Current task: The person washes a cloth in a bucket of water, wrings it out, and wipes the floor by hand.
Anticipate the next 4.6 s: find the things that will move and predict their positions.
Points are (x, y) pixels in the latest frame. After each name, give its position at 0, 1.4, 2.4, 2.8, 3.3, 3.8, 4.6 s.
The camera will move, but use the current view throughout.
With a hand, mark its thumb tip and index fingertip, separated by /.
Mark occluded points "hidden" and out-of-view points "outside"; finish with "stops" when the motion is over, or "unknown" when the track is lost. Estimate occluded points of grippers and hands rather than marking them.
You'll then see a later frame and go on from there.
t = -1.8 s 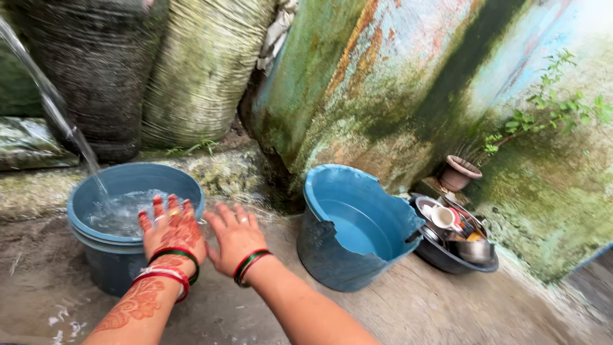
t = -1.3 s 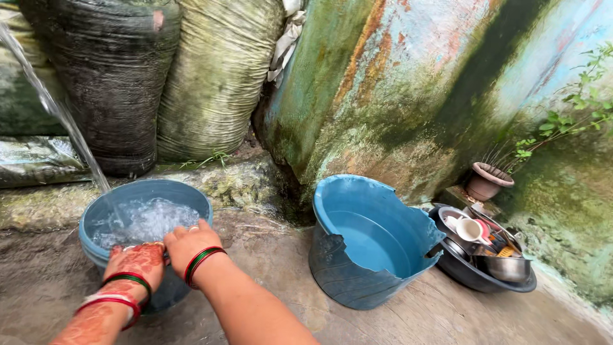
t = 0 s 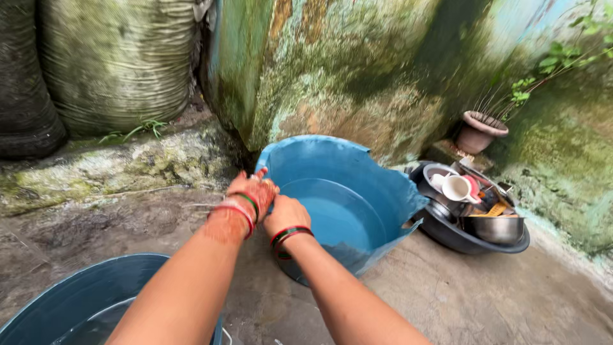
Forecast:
blue-grey bucket with wire handle: (101, 311) (101, 311) (101, 311) (101, 311) (101, 311) outside (143, 332)
large blue tub with broken rim: (337, 211) (163, 209) (10, 222) outside stops
left hand: (273, 201)/(278, 188) (20, 265)/(38, 222) outside (134, 318)/(148, 257) (163, 292)/(176, 244) (99, 230)/(104, 232) (128, 253)/(124, 246)
right hand: (266, 209)/(273, 202) (40, 266)/(47, 247) outside (197, 243)/(210, 266) (195, 262)/(202, 292) (158, 261)/(182, 272) (125, 239)/(159, 261)

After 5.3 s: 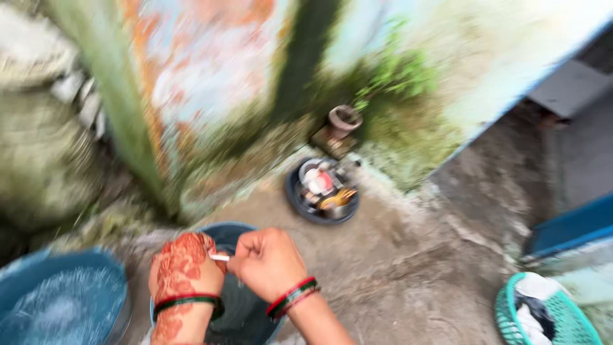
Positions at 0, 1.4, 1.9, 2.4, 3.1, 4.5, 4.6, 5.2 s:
blue-grey bucket with wire handle: (228, 295) (610, 187) outside outside outside outside outside outside
left hand: (221, 254)/(210, 254) (589, 151)/(585, 143) outside outside outside outside outside (607, 58)/(603, 59)
right hand: (232, 263)/(246, 273) outside outside outside outside outside outside outside

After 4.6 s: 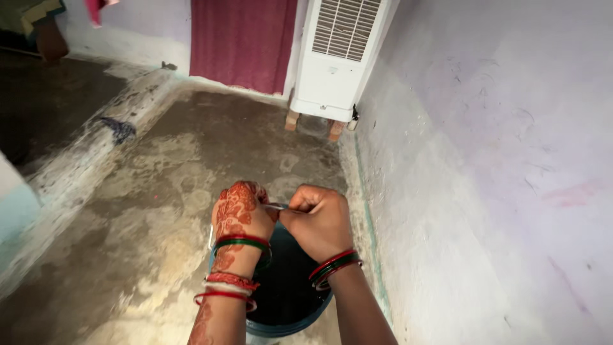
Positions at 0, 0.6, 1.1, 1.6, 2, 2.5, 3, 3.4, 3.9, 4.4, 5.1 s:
blue-grey bucket with wire handle: (278, 283) (281, 174) (286, 141) (271, 107) (254, 89) (226, 92) (167, 129) (124, 178) (112, 210) (98, 218) (98, 218)
left hand: (272, 214)/(261, 205) (278, 124)/(269, 130) (278, 94)/(269, 99) (270, 67)/(260, 72) (249, 53)/(243, 58) (215, 58)/(212, 66) (155, 100)/(150, 108) (111, 160)/(105, 168) (101, 193)/(101, 203) (124, 205)/(106, 208) (119, 156)/(100, 151)
right hand: (287, 213)/(295, 219) (288, 112)/(302, 119) (291, 89)/(294, 86) (275, 59)/(274, 57) (256, 44)/(254, 42) (219, 50)/(217, 47) (163, 92)/(160, 94) (122, 140)/(117, 143) (107, 178)/(103, 183) (123, 180)/(110, 182) (123, 148)/(108, 143)

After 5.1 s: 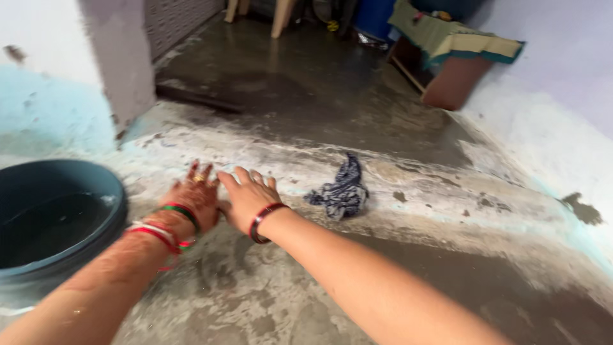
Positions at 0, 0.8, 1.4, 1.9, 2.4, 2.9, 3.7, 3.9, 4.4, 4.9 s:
navy and white patterned cloth: (343, 192) (343, 192) (337, 192) (278, 199) (128, 116) (82, 252) (126, 263) (118, 226) (118, 233) (87, 208)
left hand: (214, 212)/(214, 172) (319, 235)/(314, 206) (320, 248)/(306, 218) (287, 190)/(268, 158) (103, 20)/outside (28, 226)/(21, 186) (102, 253)/(90, 249) (76, 210)/(59, 209) (106, 247)/(101, 241) (74, 188)/(76, 184)
right hand: (216, 203)/(217, 170) (325, 221)/(331, 198) (331, 233)/(336, 224) (303, 149)/(302, 158) (146, 6)/(158, 18) (57, 204)/(75, 194) (125, 231)/(123, 232) (113, 175)/(108, 173) (122, 241)/(122, 231) (64, 224)/(59, 195)

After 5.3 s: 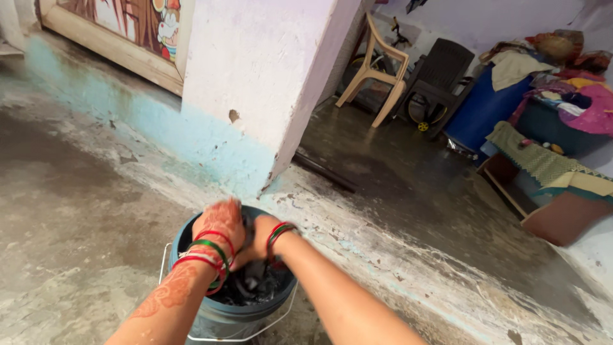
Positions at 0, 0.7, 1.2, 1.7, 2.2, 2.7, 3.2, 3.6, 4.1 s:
navy and white patterned cloth: (249, 259) (233, 241) (229, 279) (243, 236) (270, 174) (251, 203) (240, 212) (244, 226) (251, 229)
left hand: (238, 221)/(235, 210) (217, 235)/(214, 229) (213, 291)/(209, 284) (246, 272)/(230, 215) (249, 188)/(219, 178) (219, 202)/(212, 211) (207, 202)/(247, 221) (230, 198)/(236, 200) (251, 206)/(237, 196)
right hand: (237, 268)/(253, 239) (230, 242)/(244, 228) (228, 279)/(230, 267) (252, 195)/(246, 192) (351, 131)/(339, 135) (304, 200)/(264, 195) (234, 193)/(248, 179) (239, 199)/(249, 201) (271, 213)/(252, 219)

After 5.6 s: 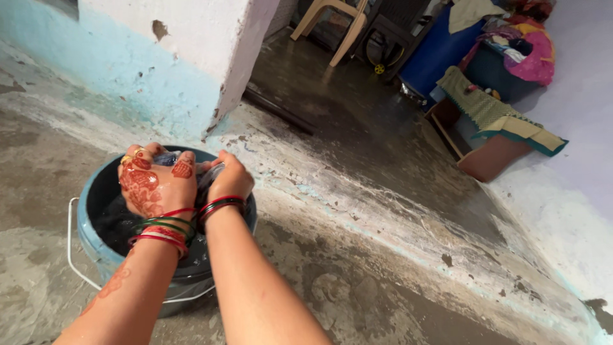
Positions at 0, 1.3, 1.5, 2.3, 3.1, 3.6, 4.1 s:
navy and white patterned cloth: (192, 172) (450, 205) (440, 211) (361, 186) (326, 165) (258, 130) (318, 160)
left hand: (191, 156)/(163, 154) (427, 215)/(425, 179) (427, 204)/(424, 179) (322, 174)/(319, 157) (271, 150)/(265, 134) (261, 140)/(251, 120) (315, 171)/(308, 156)
right hand: (227, 150)/(217, 164) (478, 204)/(479, 215) (466, 206)/(470, 217) (374, 203)/(380, 182) (330, 166)/(338, 159) (243, 138)/(246, 122) (315, 174)/(310, 165)

